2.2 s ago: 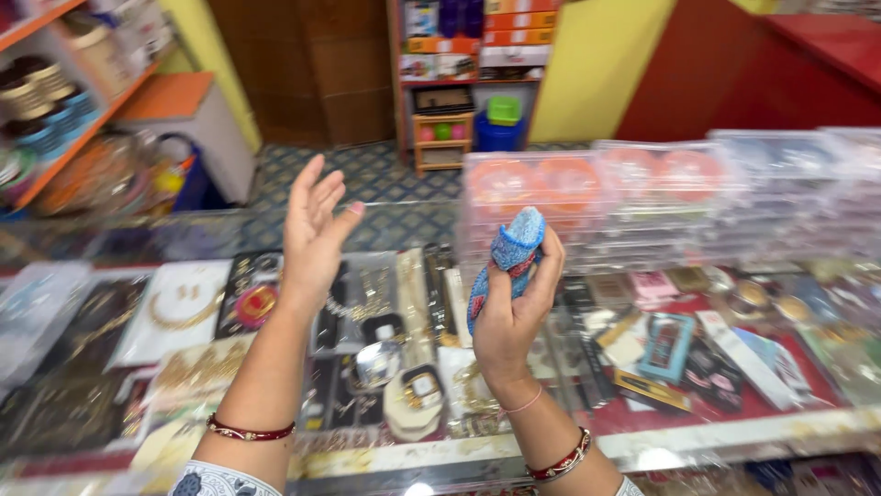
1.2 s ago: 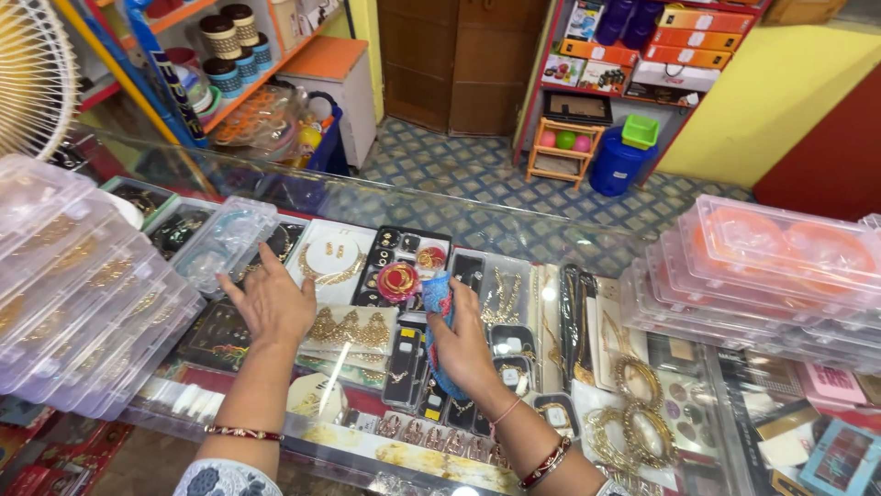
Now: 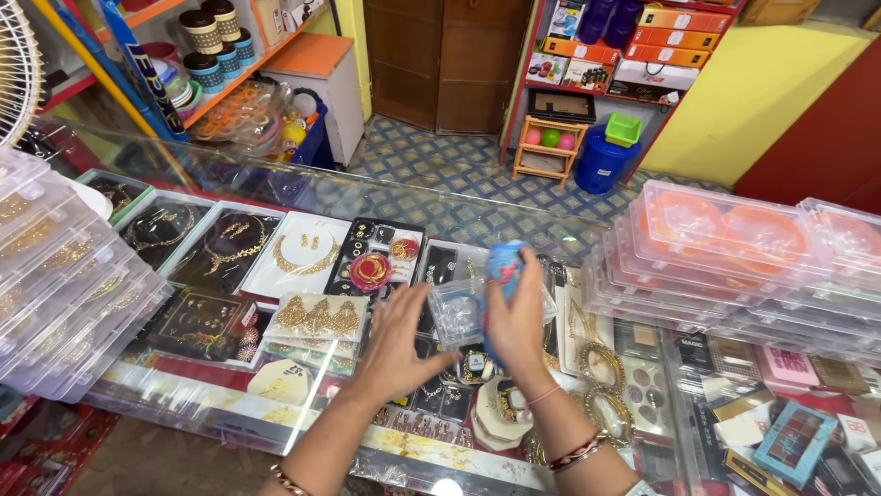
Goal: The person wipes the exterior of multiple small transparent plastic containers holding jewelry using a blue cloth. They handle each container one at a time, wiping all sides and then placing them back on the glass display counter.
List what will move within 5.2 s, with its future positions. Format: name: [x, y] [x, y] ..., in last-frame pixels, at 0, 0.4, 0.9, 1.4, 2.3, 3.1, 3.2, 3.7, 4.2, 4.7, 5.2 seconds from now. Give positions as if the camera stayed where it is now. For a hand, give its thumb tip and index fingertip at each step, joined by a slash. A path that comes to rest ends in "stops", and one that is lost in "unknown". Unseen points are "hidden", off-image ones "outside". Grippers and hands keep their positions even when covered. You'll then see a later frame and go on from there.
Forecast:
blue patterned cloth: [502, 271] [464, 282] [439, 285] [447, 282] [476, 262] [549, 262] [556, 258] [495, 263] [481, 255] [453, 267] [442, 281]
clear plastic box with blue bangles: [482, 309] [497, 302] [494, 294] [492, 291] [482, 298] [480, 288] [482, 298] [486, 300] [479, 295] [473, 295] [474, 289]
left hand: [460, 361]/[425, 277] [471, 350]/[441, 280] [439, 319]/[429, 273] [457, 346]/[427, 281] [469, 347]/[433, 282] [455, 327]/[433, 276] [452, 326]/[449, 288] [473, 345]/[439, 267] [470, 343]/[418, 254] stops
right hand: [493, 280]/[521, 247] [476, 301]/[470, 268] [439, 315]/[433, 276] [454, 298]/[458, 261] [480, 274]/[484, 248] [549, 259]/[566, 242] [557, 254]/[578, 238] [498, 275]/[510, 244] [483, 261]/[482, 237] [456, 271]/[459, 257] [435, 280]/[440, 271]

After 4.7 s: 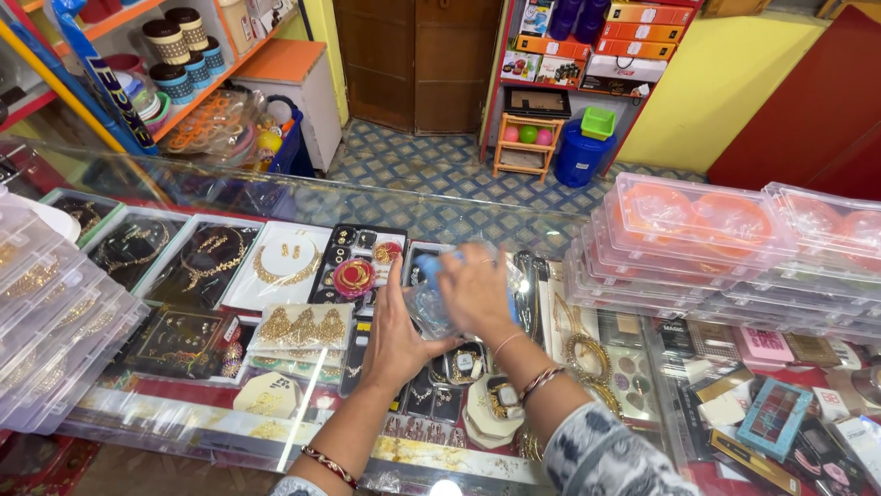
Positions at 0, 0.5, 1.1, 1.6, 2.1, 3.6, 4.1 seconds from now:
blue patterned cloth: [438, 270] [427, 285] [444, 274] [481, 256] [480, 257] [461, 261] [469, 259]
left hand: [457, 344]/[396, 259] [458, 345]/[400, 256] [451, 345]/[402, 261] [457, 344]/[402, 258] [457, 345]/[401, 262] [442, 319]/[416, 295] [446, 320]/[418, 299]
right hand: [441, 274]/[444, 260] [420, 284]/[425, 275] [450, 287]/[455, 257] [486, 274]/[487, 247] [481, 272]/[490, 245] [478, 261]/[479, 254] [486, 266]/[485, 258]

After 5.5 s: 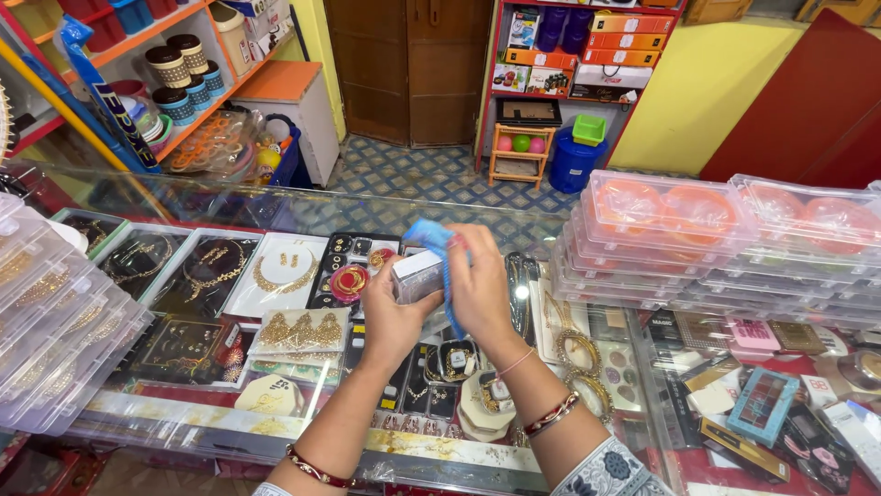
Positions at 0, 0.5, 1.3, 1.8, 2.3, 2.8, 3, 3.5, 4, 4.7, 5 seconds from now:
blue patterned cloth: [435, 245] [415, 281] [399, 297] [409, 300] [485, 275] [399, 267] [410, 266] [437, 286] [447, 281] [412, 297] [400, 277]
clear plastic box with blue bangles: [423, 276] [391, 302] [425, 301] [423, 307] [423, 308] [402, 297] [399, 299] [374, 310] [407, 311] [432, 304] [430, 298]
left hand: [442, 292]/[425, 266] [392, 313]/[382, 282] [413, 332]/[399, 293] [420, 333]/[400, 305] [421, 329]/[405, 300] [426, 309]/[413, 281] [422, 307]/[405, 270] [365, 290]/[323, 287] [408, 323]/[343, 311] [404, 318]/[382, 273] [417, 331]/[365, 266]
right hand: [452, 243]/[446, 237] [409, 305]/[421, 270] [416, 321]/[395, 291] [433, 315]/[411, 285] [483, 295]/[480, 249] [434, 289]/[404, 242] [432, 285]/[405, 246] [453, 315]/[453, 264] [457, 301]/[458, 267] [374, 307]/[366, 276] [404, 293]/[398, 266]

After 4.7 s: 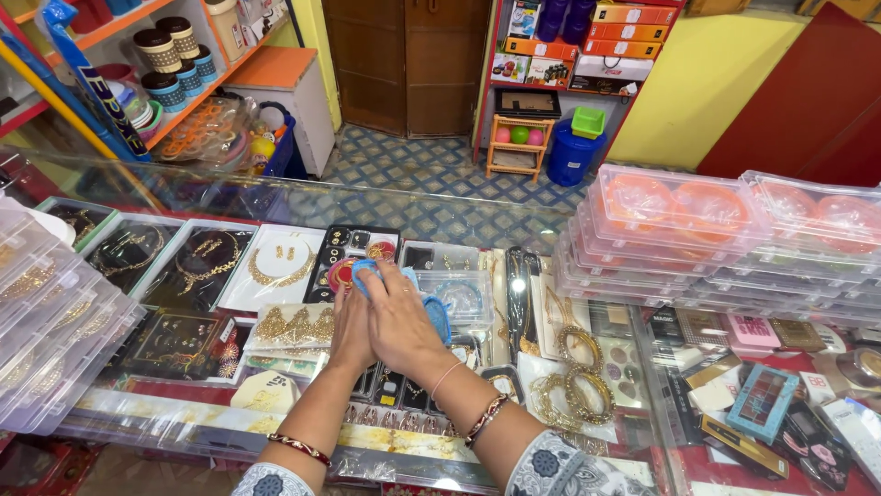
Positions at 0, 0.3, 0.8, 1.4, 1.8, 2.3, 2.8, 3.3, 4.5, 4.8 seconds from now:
blue patterned cloth: [410, 292] [397, 272] [447, 266] [438, 260] [469, 281] [565, 266] [726, 262] [715, 264] [416, 298] [308, 319]
clear plastic box with blue bangles: [429, 299] [428, 293] [428, 294] [426, 295] [425, 296] [498, 218] [663, 178] [678, 182] [669, 178] [669, 178]
left hand: [400, 314]/[378, 267] [414, 327]/[361, 260] [422, 329]/[374, 263] [425, 327]/[374, 264] [422, 329]/[373, 268] [484, 261]/[425, 183] [639, 217]/[570, 129] [659, 209]/[582, 132] [394, 289]/[384, 268] [269, 310]/[250, 296]
right hand: [372, 302]/[363, 270] [402, 289]/[395, 261] [436, 283]/[449, 255] [437, 268]/[441, 243] [468, 297]/[479, 268] [565, 287]/[587, 239] [732, 276]/[752, 227] [729, 288]/[737, 241] [436, 312]/[433, 276] [316, 327]/[314, 278]

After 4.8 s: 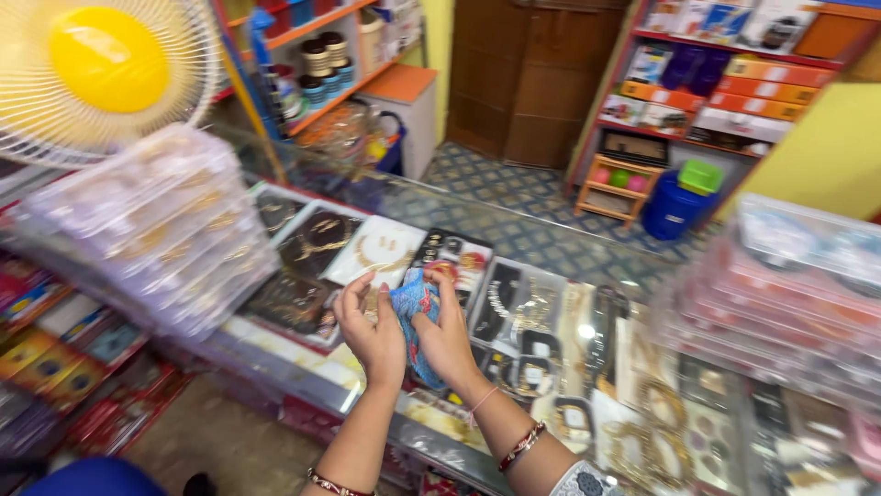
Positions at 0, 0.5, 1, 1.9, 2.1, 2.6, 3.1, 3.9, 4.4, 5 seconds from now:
blue patterned cloth: [413, 306] [288, 305] [265, 296] [255, 214] [264, 208] [445, 250] [529, 312] [466, 261] [473, 260] [474, 257]
clear plastic box with pale bangles: [121, 179] [121, 179] [134, 175] [167, 162] [182, 158] [407, 212] [501, 277] [522, 271] [520, 266] [516, 267]
stack of clear boxes with gold bangles: [168, 251] [168, 251] [184, 244] [218, 243] stops
left hand: [383, 290]/[370, 275] [218, 322]/[148, 331] [207, 317]/[145, 301] [131, 217]/[94, 206] [140, 210]/[104, 192] [379, 255]/[350, 234] [469, 313]/[443, 289] [487, 292]/[448, 234] [494, 300]/[448, 236] [489, 306]/[443, 237]
right hand: [419, 315]/[426, 271] [299, 308]/[307, 249] [274, 292]/[283, 239] [270, 214]/[269, 135] [280, 212]/[275, 135] [459, 261]/[464, 201] [542, 322]/[540, 282] [459, 278]/[465, 257] [487, 265]/[489, 234] [483, 261]/[491, 231]

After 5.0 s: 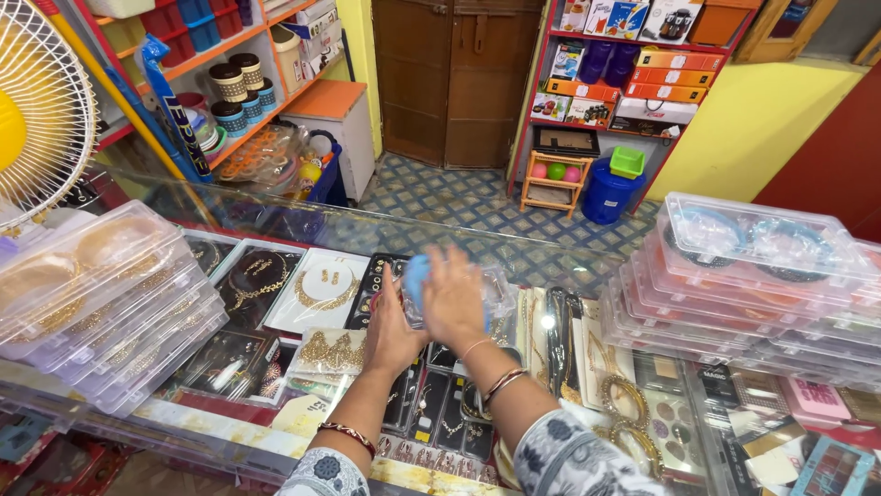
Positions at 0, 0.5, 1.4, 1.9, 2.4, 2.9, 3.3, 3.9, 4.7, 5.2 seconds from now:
blue patterned cloth: [418, 277] [465, 270] [417, 278] [483, 271] [499, 289] [504, 260] [435, 290] [453, 284] [476, 283] [472, 282]
left hand: [440, 327]/[382, 261] [450, 329]/[385, 260] [429, 314]/[380, 260] [451, 332]/[395, 260] [451, 334]/[404, 264] [449, 323]/[396, 261] [439, 327]/[416, 295] [440, 328]/[416, 296] [449, 328]/[415, 299] [452, 322]/[421, 291]
right hand: [428, 280]/[433, 248] [476, 284]/[472, 260] [409, 290]/[414, 272] [487, 267]/[498, 257] [503, 291]/[515, 291] [509, 261]/[516, 249] [446, 294]/[443, 278] [462, 286]/[459, 271] [482, 278]/[484, 266] [479, 280]/[478, 267]

